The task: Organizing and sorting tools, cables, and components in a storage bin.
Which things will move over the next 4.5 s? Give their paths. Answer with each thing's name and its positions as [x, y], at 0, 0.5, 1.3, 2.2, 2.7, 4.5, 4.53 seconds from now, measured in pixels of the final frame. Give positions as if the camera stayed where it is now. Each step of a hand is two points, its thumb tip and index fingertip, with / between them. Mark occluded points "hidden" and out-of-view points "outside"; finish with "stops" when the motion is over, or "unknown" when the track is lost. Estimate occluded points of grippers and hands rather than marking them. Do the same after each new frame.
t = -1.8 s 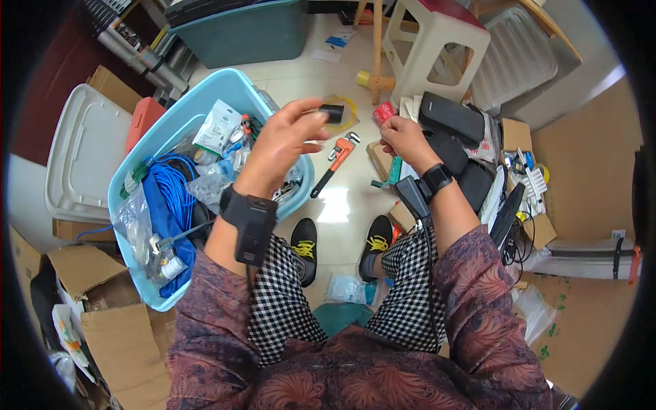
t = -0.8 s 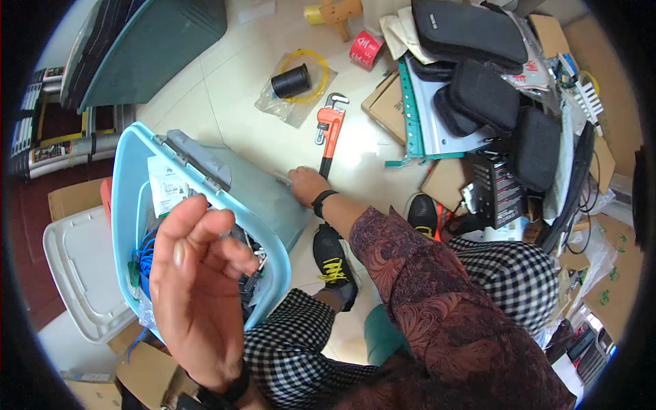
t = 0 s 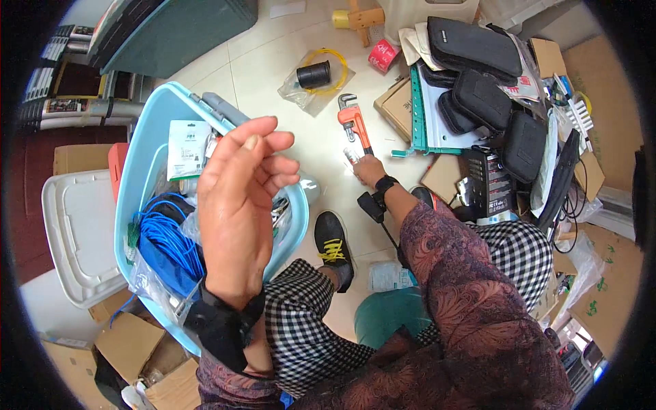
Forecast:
left hand: [253, 141]/[270, 122] [233, 158]/[256, 141] [271, 151]/[295, 147] [283, 157]/[308, 151] [285, 162]/[312, 154] [315, 172]/[336, 169] [316, 172]/[337, 168]
right hand: [350, 170]/[356, 171] [346, 202]/[341, 199] [329, 194]/[329, 190] [352, 179]/[353, 176] [349, 176]/[342, 169] [393, 156]/[397, 158] [394, 158]/[397, 160]

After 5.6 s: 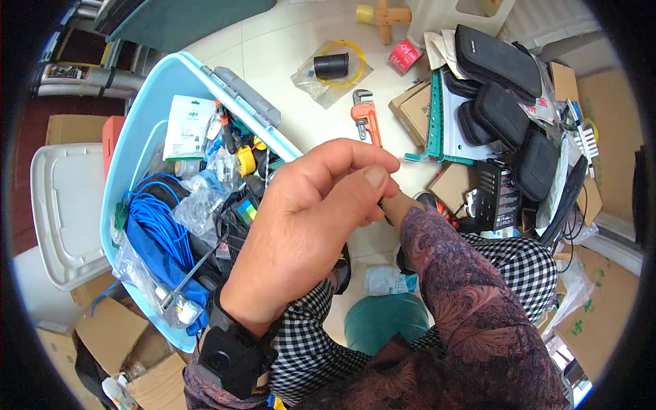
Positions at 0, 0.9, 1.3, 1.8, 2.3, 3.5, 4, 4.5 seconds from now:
left hand: [374, 169]/[391, 166] [357, 154]/[374, 152] [315, 115]/[335, 118] [297, 174]/[344, 159] [169, 212]/[183, 202] [331, 254]/[356, 193] [260, 305]/[273, 300] [293, 262]/[285, 250]
right hand: [365, 179]/[365, 177] [367, 181]/[369, 179] [378, 126]/[372, 132] [304, 222]/[292, 183] [296, 297]/[285, 269] [343, 212]/[336, 199] [333, 238]/[317, 202] [321, 231]/[312, 204]

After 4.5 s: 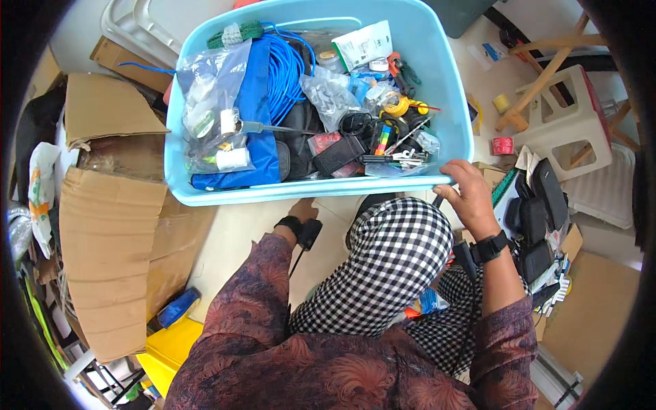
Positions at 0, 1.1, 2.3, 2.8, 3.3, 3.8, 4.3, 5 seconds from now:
bundle of white and black cables: [521, 329] [521, 329] [521, 329] [521, 329] [521, 329] [521, 329] [502, 315] [499, 328]
left hand: [317, 209]/[315, 195] [325, 206]/[323, 201] [328, 204]/[326, 200] [576, 282]/[558, 256] [545, 322]/[539, 319] [522, 303]/[515, 303] [535, 314]/[529, 314] [520, 326]/[514, 328]
right hand: [439, 190]/[447, 171] [438, 191]/[446, 173] [422, 180]/[427, 170] [507, 218]/[500, 206] [521, 302]/[526, 296] [503, 345]/[503, 342] [511, 307]/[512, 312] [500, 331]/[499, 330]

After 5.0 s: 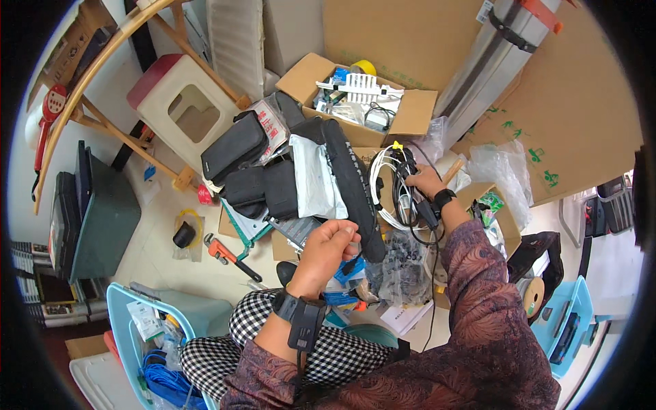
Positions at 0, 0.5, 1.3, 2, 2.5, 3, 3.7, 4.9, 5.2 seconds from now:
bundle of white and black cables: [402, 187] [392, 193] [400, 196] [414, 168] [413, 143] [284, 212] [172, 324] [108, 394] [155, 375]
left hand: [349, 227]/[358, 229] [342, 226]/[348, 230] [365, 230]/[364, 227] [316, 236]/[320, 240] [333, 248]/[299, 207] [279, 272]/[297, 240] [192, 344]/[199, 338] [115, 402]/[109, 393] [152, 386]/[154, 382]
right hand: [409, 181]/[412, 176] [396, 200]/[404, 177] [414, 230]/[403, 184] [435, 155]/[436, 136] [482, 143]/[460, 111] [364, 217]/[328, 198] [196, 334]/[202, 314] [219, 356]/[215, 346] [229, 356]/[225, 347]

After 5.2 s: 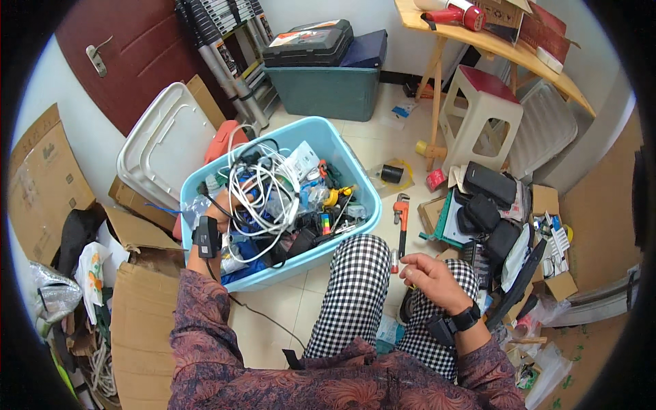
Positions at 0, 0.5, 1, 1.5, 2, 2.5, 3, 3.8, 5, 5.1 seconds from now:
bundle of white and black cables: [259, 193] [289, 220] [295, 225] [292, 220] stops
left hand: [239, 191]/[242, 191] [262, 229]/[258, 228] [262, 232]/[258, 230] [268, 217]/[272, 196] [295, 254]/[292, 236] [268, 265]/[264, 250] [272, 276]/[261, 253] [262, 281]/[253, 250] [252, 257]/[257, 235] [253, 252]/[259, 231]
right hand: [409, 272]/[403, 264] [402, 270]/[396, 264] [404, 273]/[399, 266] [392, 271]/[388, 265] [402, 274]/[396, 265] [399, 275]/[395, 269] [375, 241]/[372, 228] [358, 236]/[356, 235] [347, 259]/[358, 251] [348, 255]/[358, 247]

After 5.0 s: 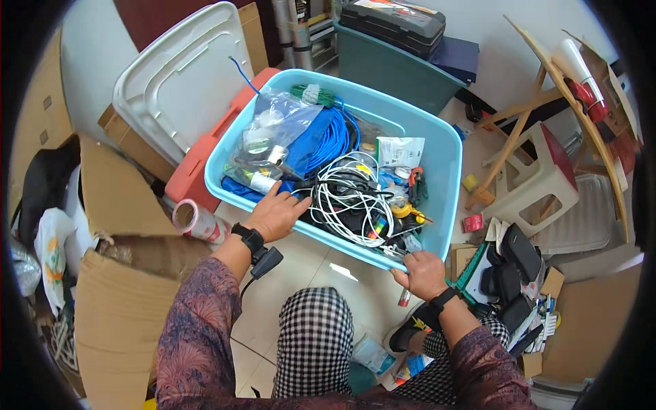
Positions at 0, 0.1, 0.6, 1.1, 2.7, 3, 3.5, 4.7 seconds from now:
light blue storage bin with tools: [333, 169] [336, 169] [341, 165] [339, 170] [372, 108] stops
left hand: [289, 221]/[307, 201] [293, 216]/[311, 196] [299, 191]/[316, 163] [336, 218]/[349, 180] [370, 270]/[380, 239] [409, 276]/[410, 264] [446, 270]/[446, 261] [170, 384]/[154, 387]
right hand: [395, 271]/[409, 267] [398, 267]/[412, 263] [399, 235]/[414, 233] [403, 240]/[408, 222] [438, 312]/[431, 308] [436, 348]/[428, 342] [477, 380]/[497, 374] [430, 314]/[430, 303]

